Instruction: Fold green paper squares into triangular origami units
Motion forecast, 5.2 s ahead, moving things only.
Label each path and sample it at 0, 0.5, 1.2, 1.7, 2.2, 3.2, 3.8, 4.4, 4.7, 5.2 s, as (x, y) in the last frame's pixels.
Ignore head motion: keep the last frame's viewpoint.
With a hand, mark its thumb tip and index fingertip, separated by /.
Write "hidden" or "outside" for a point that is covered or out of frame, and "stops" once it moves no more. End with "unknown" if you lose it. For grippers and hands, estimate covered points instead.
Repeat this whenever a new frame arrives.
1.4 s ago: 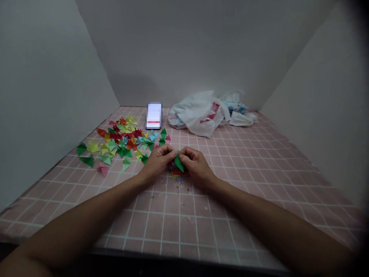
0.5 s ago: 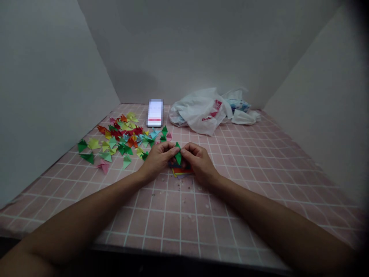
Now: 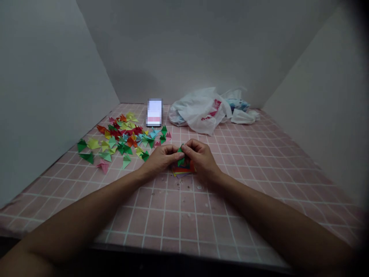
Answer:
left hand: (186, 155)/(180, 158) (186, 157)/(180, 160) (185, 154)/(179, 159) (187, 152)/(179, 158) (186, 155)/(178, 160) (183, 148)/(180, 153) (182, 148)/(180, 151) (181, 150)/(177, 149) stops
right hand: (180, 146)/(186, 153) (180, 144)/(188, 153) (187, 139)/(190, 149) (185, 140)/(187, 154) (187, 137)/(188, 156) (181, 150)/(183, 149) (181, 148)/(184, 147) stops

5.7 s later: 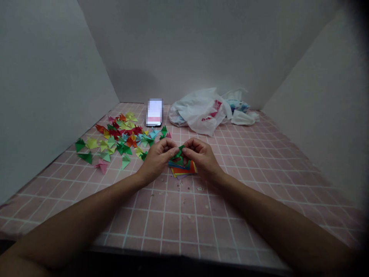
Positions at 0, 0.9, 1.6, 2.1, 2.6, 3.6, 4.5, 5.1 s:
left hand: (181, 149)/(175, 150) (183, 152)/(180, 156) (181, 148)/(178, 157) (178, 145)/(177, 153) (180, 145)/(177, 153) (182, 146)/(177, 155) (182, 148)/(177, 154) (181, 148)/(177, 151)
right hand: (180, 150)/(185, 151) (179, 149)/(183, 154) (184, 142)/(188, 151) (179, 149)/(184, 153) (178, 151)/(184, 155) stops

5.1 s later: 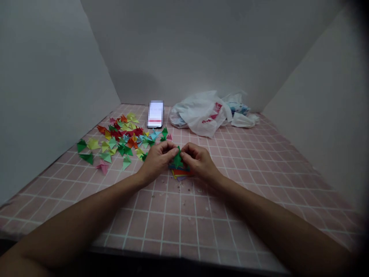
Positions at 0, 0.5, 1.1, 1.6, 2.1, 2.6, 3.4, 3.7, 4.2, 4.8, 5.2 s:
green folded origami paper: (178, 158) (180, 158) (181, 159) (182, 160) (181, 161) (180, 161) (174, 154) (175, 154) (175, 153) (174, 155) (182, 148)
left hand: (181, 150)/(178, 152) (180, 152)/(178, 150) (182, 152)/(178, 153) (183, 153)/(180, 154) (182, 153)/(179, 154) (182, 151)/(178, 156) (175, 143)/(172, 149) (174, 143)/(170, 149) (182, 148)/(173, 157) (175, 143)/(170, 156) (185, 152)/(183, 148)
right hand: (180, 154)/(183, 158) (181, 151)/(184, 156) (181, 150)/(184, 157) (180, 151)/(184, 157) (180, 151)/(185, 158) (179, 152)/(183, 159) (174, 157)/(180, 163) (174, 158)/(183, 163) (174, 157)/(181, 163) (173, 160)/(179, 164) (182, 156)/(183, 162)

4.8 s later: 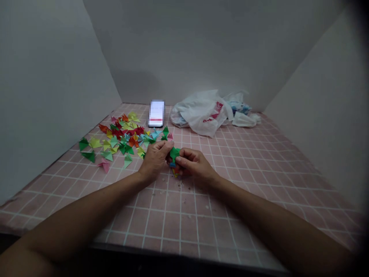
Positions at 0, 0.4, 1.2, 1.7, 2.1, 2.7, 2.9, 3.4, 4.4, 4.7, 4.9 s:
green folded origami paper: (175, 154) (183, 146) (180, 145) (180, 145) (181, 145) stops
left hand: (176, 141)/(171, 154) (186, 150)/(184, 147) (183, 151)/(179, 141) (183, 151)/(181, 141) (183, 152)/(181, 141) (184, 152)/(183, 140) (184, 153)/(183, 139) (184, 153)/(183, 142) (183, 153)/(186, 140) stops
right hand: (174, 159)/(180, 163) (183, 155)/(183, 160) (184, 145)/(186, 150) stops

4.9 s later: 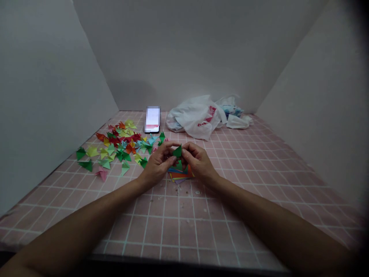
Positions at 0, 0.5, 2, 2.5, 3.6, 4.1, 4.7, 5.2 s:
green folded origami paper: (178, 152) (177, 154) (177, 152) (177, 154) (177, 156) (179, 160) (179, 161) (177, 152)
left hand: (179, 158)/(180, 147) (177, 155)/(174, 152) (178, 154)/(175, 154) (178, 154)/(172, 155) (173, 154)/(178, 153) (182, 160)/(176, 164) (184, 162)/(177, 166) (180, 157)/(175, 161)

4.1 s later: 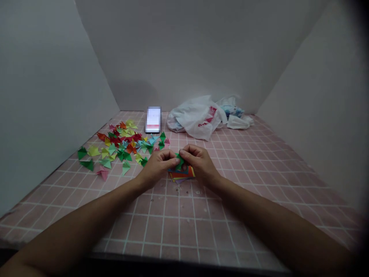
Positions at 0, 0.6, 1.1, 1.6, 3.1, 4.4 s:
green folded origami paper: (180, 160) (180, 161) (178, 152) (179, 154) (174, 151) (178, 153)
left hand: (183, 160)/(177, 164) (184, 162)/(177, 166) (180, 157)/(176, 161) (183, 159)/(176, 167) (174, 154)/(172, 159) (177, 157)/(178, 158)
right hand: (179, 150)/(183, 158) (179, 147)/(184, 160) (178, 151)/(181, 156) (177, 152)/(183, 158) (176, 155)/(179, 150) (179, 153)/(181, 157)

